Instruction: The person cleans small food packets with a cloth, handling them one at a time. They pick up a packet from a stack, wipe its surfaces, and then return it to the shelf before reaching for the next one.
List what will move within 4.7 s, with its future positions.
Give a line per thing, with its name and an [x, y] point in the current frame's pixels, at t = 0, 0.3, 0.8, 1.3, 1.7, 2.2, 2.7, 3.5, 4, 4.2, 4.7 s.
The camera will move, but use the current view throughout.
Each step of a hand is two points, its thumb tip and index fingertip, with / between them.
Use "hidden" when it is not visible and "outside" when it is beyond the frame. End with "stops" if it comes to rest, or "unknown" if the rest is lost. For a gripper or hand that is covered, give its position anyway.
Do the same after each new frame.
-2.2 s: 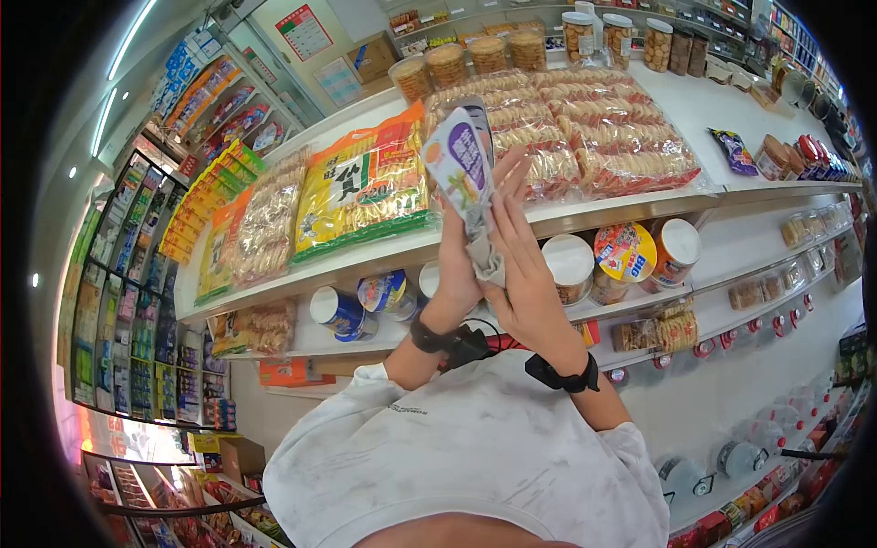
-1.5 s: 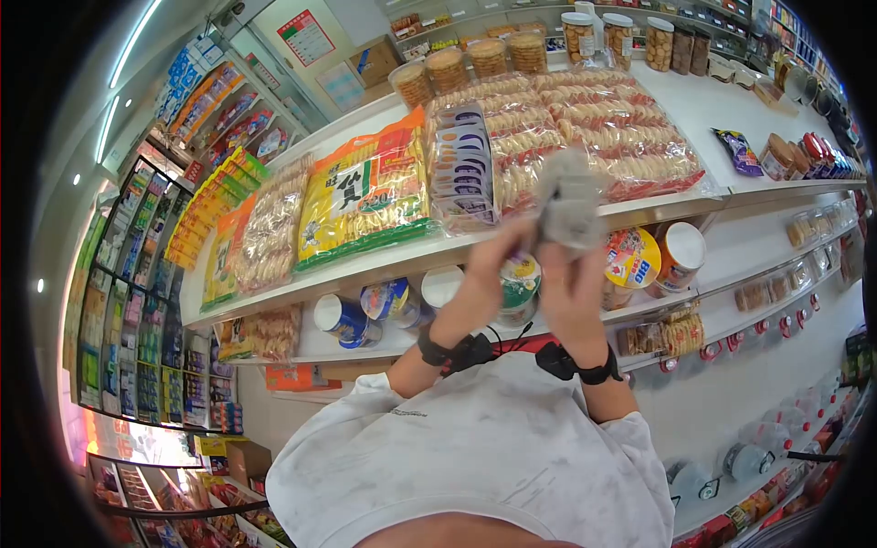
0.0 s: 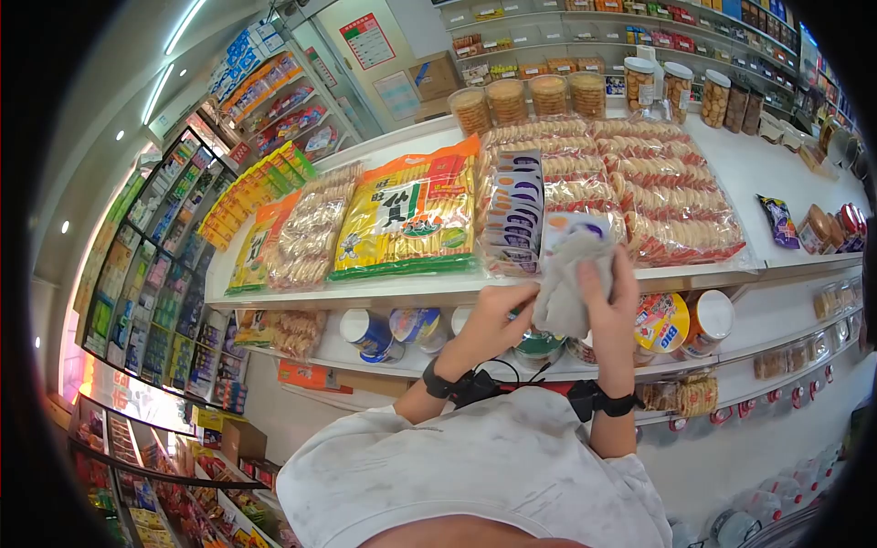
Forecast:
grey cleaning cloth: [569, 285] [566, 292] [519, 303] [521, 329] [529, 303] [523, 288] [569, 253] [557, 291] [550, 291] [522, 294] [536, 288]
white and purple snack packet: [578, 240] [561, 254] [491, 253] [513, 282] [491, 266] [462, 269] [471, 257] [501, 256] [505, 258] [469, 270] [453, 274]
left hand: [542, 303]/[544, 294] [526, 291]/[521, 281] [484, 268]/[498, 266] [498, 274]/[499, 272] [495, 277]/[496, 267] [498, 289]/[488, 240] [485, 279]/[481, 265] [513, 303]/[507, 276] [503, 284]/[482, 239] [507, 291]/[482, 232] [466, 272]/[473, 247]
right hand: [582, 262]/[585, 250] [576, 279]/[579, 265] [525, 312]/[507, 278] [513, 316]/[508, 291] [516, 297]/[518, 278] [527, 303]/[512, 260] [557, 266]/[568, 236] [534, 300]/[541, 284] [525, 294]/[536, 264] [503, 302]/[509, 263] [519, 291]/[524, 268]

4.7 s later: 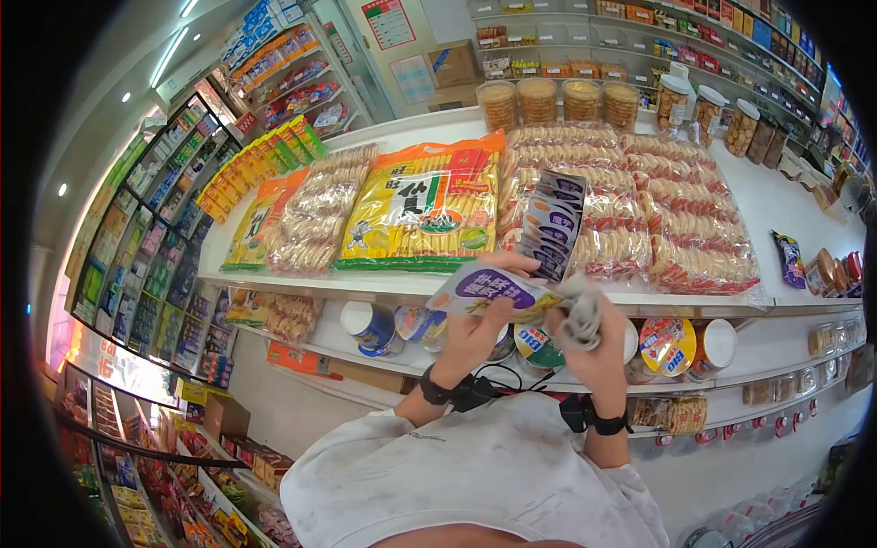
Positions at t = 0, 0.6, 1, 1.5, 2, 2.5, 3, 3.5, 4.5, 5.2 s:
grey cleaning cloth: [577, 315] [611, 320] [649, 307] [654, 298] [654, 301] [627, 305] [640, 317] [661, 264] [648, 256] [579, 266]
white and purple snack packet: [493, 292] [547, 263] [611, 239] [623, 232] [633, 235] [578, 260] [576, 248] [635, 236] [633, 223] [633, 223]
stack of white and purple packets: [554, 222] [554, 222] [551, 228] [556, 218] [558, 205] [565, 207] stops
left hand: [511, 293]/[519, 266] [553, 300]/[530, 258] [547, 297]/[563, 276] [559, 256]/[567, 245] [562, 244]/[569, 227] [555, 308]/[550, 254] [574, 312]/[570, 252] [659, 312]/[653, 248] [535, 250]/[530, 234] [557, 251]/[559, 237]
right hand: [559, 315]/[567, 292] [582, 311]/[598, 302] [632, 290]/[638, 287] [642, 279]/[645, 275] [645, 281]/[650, 273] [608, 296]/[615, 290] [608, 304]/[619, 304] [648, 262]/[655, 250] [642, 249]/[646, 240] [576, 282]/[594, 236]

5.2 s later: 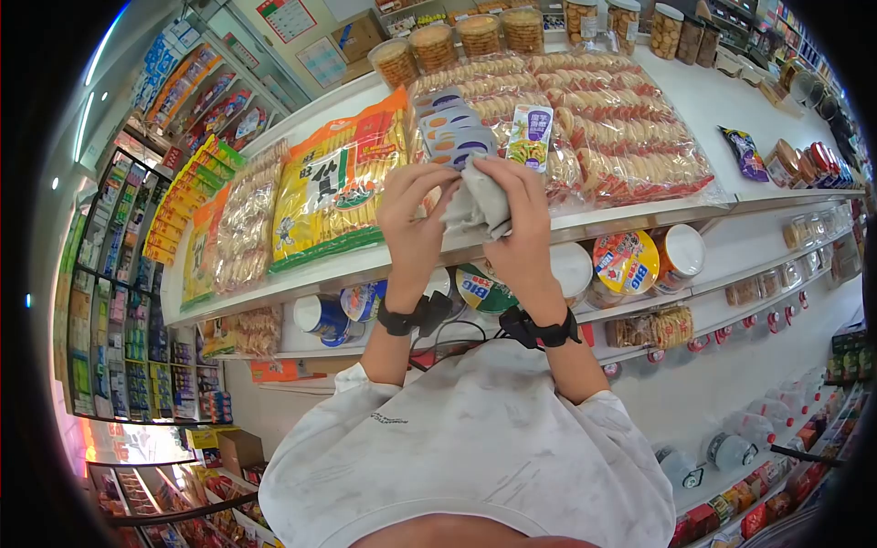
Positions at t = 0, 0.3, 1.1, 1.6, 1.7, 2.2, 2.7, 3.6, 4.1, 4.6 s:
grey cleaning cloth: [480, 201] [492, 205] [594, 177] [541, 209] [553, 200] [538, 213] [534, 209] [571, 213] [478, 248] [507, 221]
white and purple snack packet: [458, 164] [460, 180] [513, 200] [494, 188] [501, 201] [511, 181] [490, 196] [558, 159] [438, 200] [452, 183]
white and purple snack packet: hidden hidden hidden hidden hidden hidden hidden [399, 224] [415, 211] [420, 224]
left hand: [455, 192]/[451, 175] [478, 219]/[428, 160] [450, 209]/[441, 169] [468, 217]/[466, 204] [480, 227]/[479, 216] [475, 219]/[469, 205] [473, 209]/[482, 196] [360, 202]/[376, 176] [467, 247]/[417, 165] [428, 196]/[442, 189]
right hand: [485, 219]/[484, 164] [502, 213]/[491, 173] [563, 184]/[577, 168] [497, 213]/[507, 195] [507, 195]/[515, 189] [495, 209]/[506, 196] [499, 210]/[496, 210] [537, 214]/[550, 191] [448, 271]/[452, 196] [479, 243]/[490, 203]

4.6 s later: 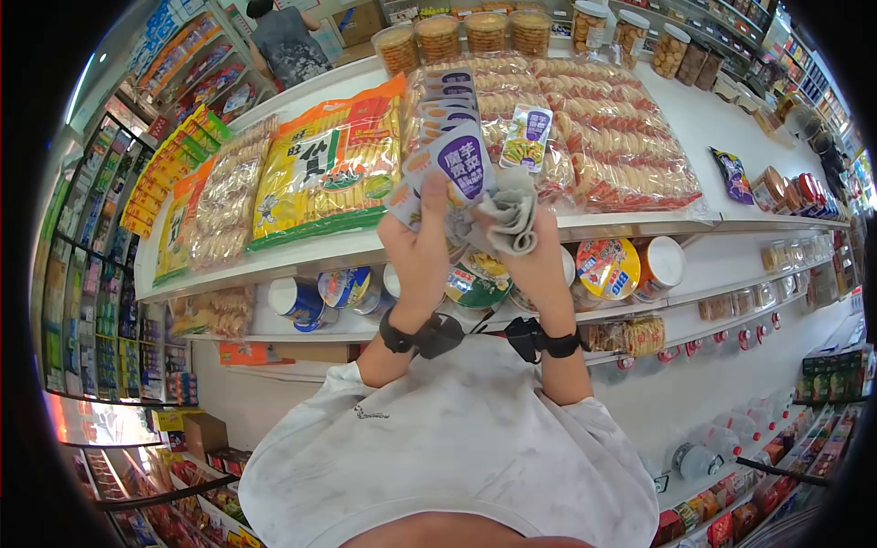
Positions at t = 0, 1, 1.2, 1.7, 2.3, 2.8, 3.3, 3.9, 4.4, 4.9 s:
grey cleaning cloth: [507, 215] [528, 230] [586, 212] [566, 231] [657, 231] [520, 234] [546, 226] [544, 156] [468, 250] [540, 202]
white and purple snack packet: [458, 171] [453, 153] [481, 175] [539, 199] [530, 216] [477, 170] [485, 157] [521, 137] [513, 136] [513, 136]
white and purple snack packet: [422, 208] [423, 222] [440, 229] [481, 258] [478, 264] [442, 239] [455, 245] [441, 237] [416, 205] [429, 182]
left hand: [435, 180]/[447, 176] [449, 183]/[444, 172] [468, 199]/[463, 186] [508, 241]/[493, 221] [515, 240]/[509, 229] [468, 202]/[457, 193] [476, 217]/[469, 209] [411, 201]/[431, 190] [402, 192]/[416, 192] [440, 205]/[430, 177]
right hand: [476, 234]/[492, 196] [491, 221]/[502, 210] [559, 202]/[567, 192] [523, 221]/[535, 208] [676, 216]/[670, 202] [493, 243]/[500, 218] [514, 228]/[531, 202] [549, 163]/[561, 141] [448, 277]/[459, 197] [506, 208]/[521, 185]

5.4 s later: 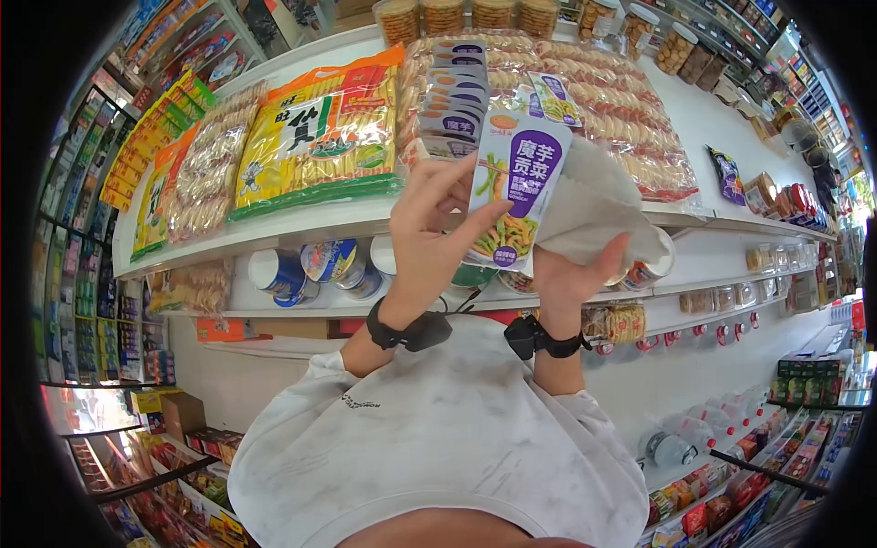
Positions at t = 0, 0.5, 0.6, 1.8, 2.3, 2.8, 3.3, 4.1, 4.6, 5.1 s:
grey cleaning cloth: [598, 205] [576, 197] [595, 199] [581, 208] [545, 230] [496, 223] [494, 213] [553, 200] [564, 256] [469, 274]
white and purple snack packet: [513, 189] [517, 191] [536, 193] [508, 187] [534, 168] [458, 191] [411, 174] [524, 184] [528, 250] [439, 297]
left hand: [497, 207]/[476, 155] [498, 217]/[489, 164] [504, 222]/[498, 167] [482, 198]/[498, 158] [474, 194]/[476, 141] [455, 191]/[436, 128] [401, 174]/[443, 165] [496, 226]/[484, 213] [445, 296]/[442, 279] [361, 305]/[359, 294]
right hand: [612, 236]/[584, 184] [550, 183]/[547, 178] [569, 182]/[568, 174] [521, 196]/[526, 176] [505, 209]/[534, 173] [459, 231]/[475, 188] [469, 229]/[477, 198] [523, 209]/[541, 185] [559, 232]/[573, 210] [441, 263]/[475, 204]

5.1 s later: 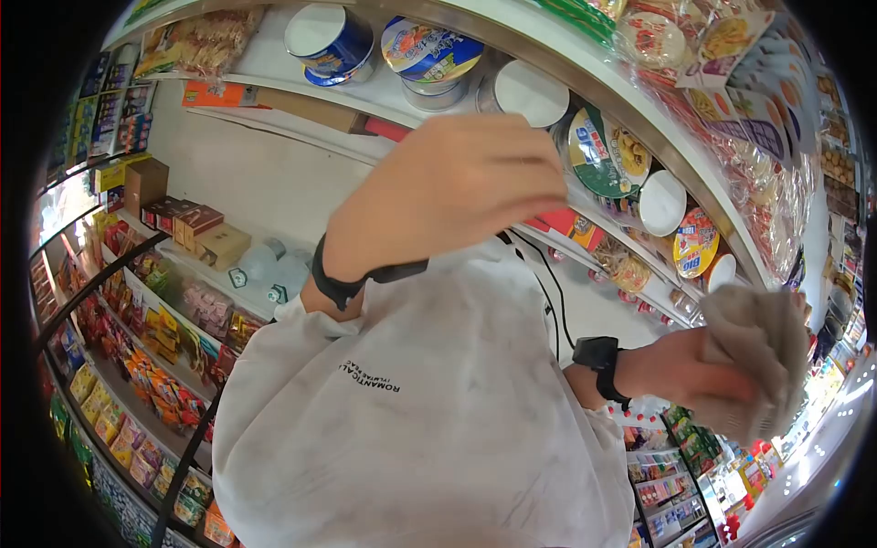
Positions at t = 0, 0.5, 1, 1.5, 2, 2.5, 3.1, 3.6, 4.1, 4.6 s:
grey cleaning cloth: [751, 359] [546, 247] [687, 313] [714, 297] [797, 217] [804, 269] [766, 194] [796, 250] [776, 251] [494, 114]
white and purple snack packet: [619, 240] [481, 218] [564, 265] [692, 185] [776, 121] [771, 109] [771, 109] [771, 109] [771, 109] hidden
white and purple snack packet: hidden hidden hidden hidden hidden [838, 228] [777, 147] [818, 175] [781, 229] [450, 56]
left hand: [536, 199]/[555, 189] [460, 189]/[464, 165] [514, 240]/[530, 223] [692, 259]/[693, 248] [755, 238]/[790, 213] [787, 252]/[831, 263] [763, 141]/[776, 124] [818, 146]/[833, 137] [779, 182]/[805, 178] outside
right hand: [752, 333]/[789, 280] [494, 227]/[526, 208] [666, 280]/[673, 277] [697, 285]/[740, 261] [788, 222]/[804, 219] [804, 267]/[809, 248] [753, 188]/[799, 184] [804, 257]/[808, 237] [757, 265]/[778, 211] [457, 124]/[473, 94]

